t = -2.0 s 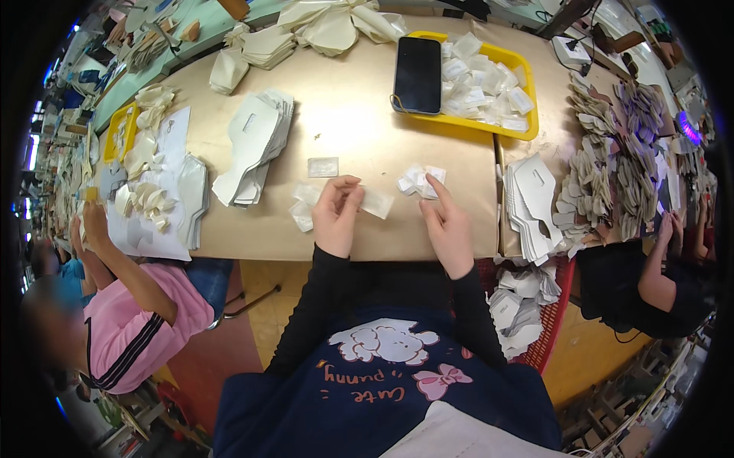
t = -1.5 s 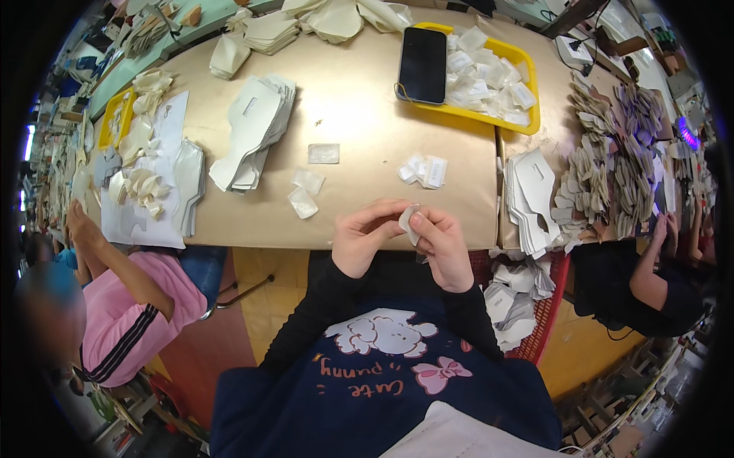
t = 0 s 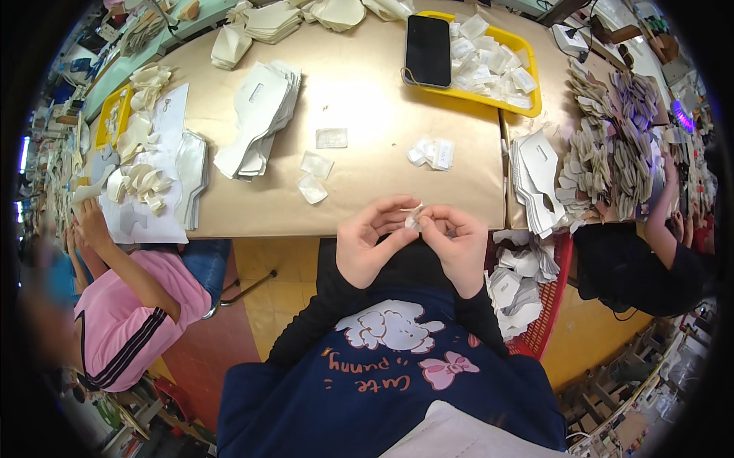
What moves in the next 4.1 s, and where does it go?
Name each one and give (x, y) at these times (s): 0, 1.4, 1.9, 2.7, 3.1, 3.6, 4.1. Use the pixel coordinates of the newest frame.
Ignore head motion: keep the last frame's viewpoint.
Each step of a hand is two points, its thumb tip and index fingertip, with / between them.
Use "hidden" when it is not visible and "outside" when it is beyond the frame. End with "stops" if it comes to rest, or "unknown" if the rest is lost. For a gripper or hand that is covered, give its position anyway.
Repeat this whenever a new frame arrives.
small white label: (413, 218) (330, 119) stops
small white label: hidden hidden (430, 163) (436, 212) (442, 202) stops
left hand: (411, 229)/(407, 199) (424, 171)/(419, 153) (435, 171)/(433, 158) (432, 216)/(439, 201) (431, 217)/(443, 202) stops
right hand: (421, 220)/(417, 216) (477, 215)/(480, 213) (451, 213)/(451, 208) (446, 218)/(440, 209) (444, 218)/(440, 214) (444, 222)/(442, 221) (445, 219)/(444, 219)

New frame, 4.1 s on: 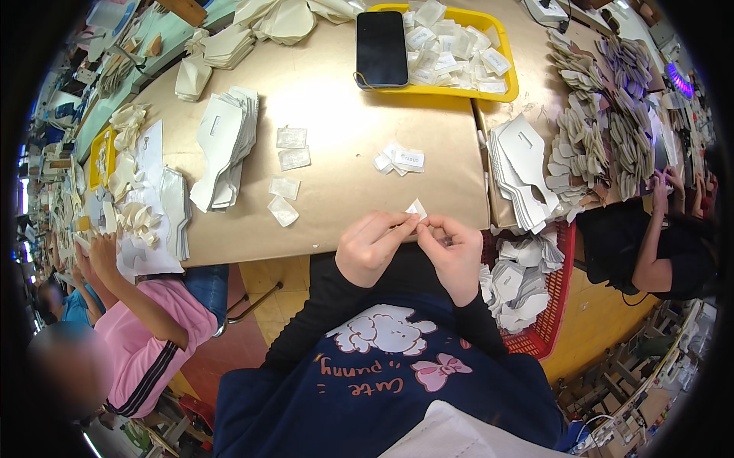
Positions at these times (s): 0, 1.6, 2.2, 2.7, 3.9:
small white label: (416, 211) (298, 115) (292, 113) stops
small white label: (408, 158) (408, 158) (407, 161) (414, 197) (432, 211)
left hand: (403, 231)/(415, 216) (280, 119)/(283, 109) (403, 165)/(398, 149) (396, 199)/(397, 189) (423, 219)/(419, 213)
right hand: (420, 228)/(419, 227) (506, 219)/(511, 226) (466, 224)/(463, 219) (412, 200)/(413, 189) (432, 214)/(430, 205)

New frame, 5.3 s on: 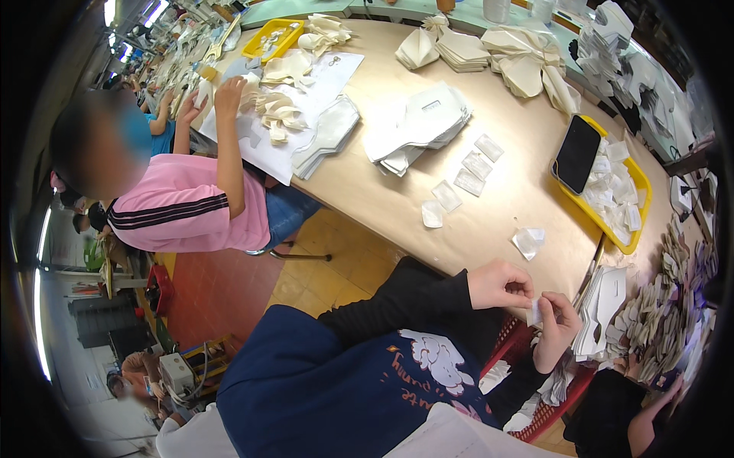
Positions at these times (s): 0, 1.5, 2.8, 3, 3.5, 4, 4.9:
small white label: (534, 311) (538, 281) (533, 284) (527, 286) (495, 226) (530, 192) (530, 192)
small white label: (525, 244) (525, 244) (525, 244) (525, 244) (525, 244) (525, 244) (521, 290)
left hand: (527, 307)/(523, 302) (514, 287)/(530, 275) (512, 286)/(521, 272) (505, 283)/(512, 275) (468, 220)/(477, 213) (504, 189)/(511, 182) (511, 293)/(526, 285)
right hand: (541, 300)/(543, 297) (528, 292)/(527, 284) (515, 292)/(517, 298) (520, 292)/(524, 299) (599, 331)/(602, 335) (564, 318)/(565, 322) (526, 290)/(529, 292)

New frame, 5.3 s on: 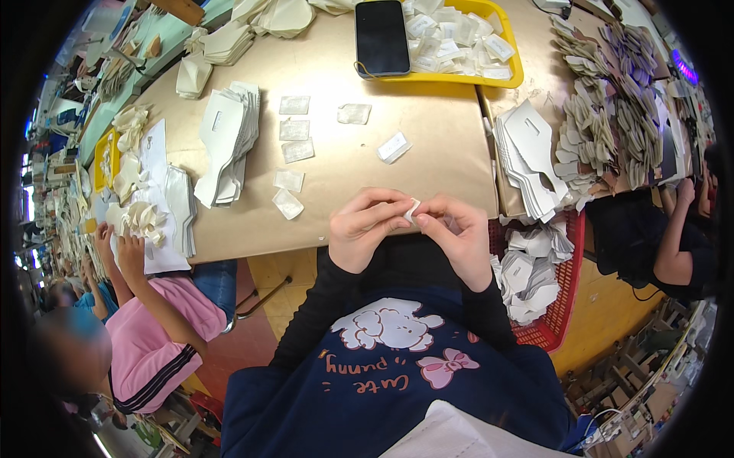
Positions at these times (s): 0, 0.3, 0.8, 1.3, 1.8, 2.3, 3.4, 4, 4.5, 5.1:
small white label: (412, 210) (413, 210) (416, 213) (410, 204) (401, 209) (383, 181) (344, 143) stops
small white label: (393, 148) (393, 148) (393, 148) (393, 148) (393, 148) (393, 148) (415, 192) (425, 205) stops
left hand: (401, 220)/(409, 202) (400, 220)/(413, 204) (406, 224)/(417, 205) (403, 214)/(408, 196) (393, 210)/(380, 185) (350, 179)/(348, 174) (406, 202)/(406, 169) (405, 210)/(416, 197) (407, 214)/(417, 199) (410, 214)/(420, 200)
right hand: (418, 218)/(413, 212) (417, 219)/(413, 218) (416, 216)/(414, 215) (414, 210)/(413, 208) (414, 214)/(414, 215) (460, 194)/(459, 206) (431, 201)/(432, 188) (426, 209)/(421, 208) (426, 209)/(424, 208) (426, 210)/(428, 209)

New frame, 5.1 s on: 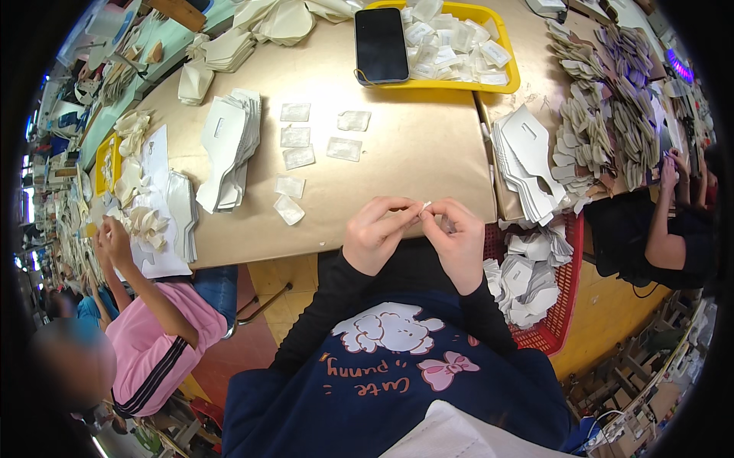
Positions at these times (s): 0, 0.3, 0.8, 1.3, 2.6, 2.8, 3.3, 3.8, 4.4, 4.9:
small white label: (424, 207) (419, 210) (414, 200) (388, 202) (359, 189) (367, 186) (364, 193) (401, 205) (399, 218) (396, 207)
left hand: (410, 218)/(418, 205) (413, 218)/(418, 208) (396, 215)/(400, 207) (364, 192)/(367, 184) (336, 188)/(338, 181) (345, 183)/(349, 176) (338, 190)/(347, 182) (384, 219)/(378, 188) (387, 213)/(384, 184) (385, 208)/(372, 173)
right hand: (425, 215)/(426, 214) (423, 218)/(423, 215) (406, 217)/(414, 213) (413, 210)/(416, 213) (545, 173)/(544, 170) (548, 191)/(548, 187) (578, 224)/(574, 217) (420, 212)/(420, 170) (409, 216)/(406, 208) (403, 220)/(405, 206)

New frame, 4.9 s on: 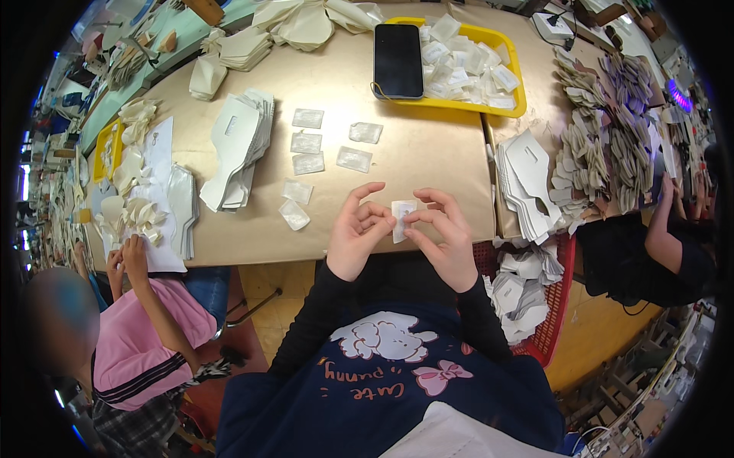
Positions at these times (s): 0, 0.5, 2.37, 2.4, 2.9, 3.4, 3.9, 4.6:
small white label: (403, 220) (397, 216) (408, 199) stops
clear backing film: hidden hidden (423, 236) (425, 236) (415, 223) (407, 208) (411, 216) (411, 220)
left hand: (391, 220)/(380, 185) (386, 216)/(383, 190) (411, 234)/(418, 225) (411, 235)/(418, 226) (405, 222)/(405, 218) (395, 210)/(397, 204) (400, 216)/(403, 211) (401, 220)/(405, 215)
right hand: (408, 233)/(411, 219) (431, 214)/(436, 209) (425, 240)/(430, 223) (428, 238)/(434, 219) (418, 231)/(417, 231) (444, 221)/(446, 204) (426, 227)/(426, 227) (423, 226)/(426, 222)

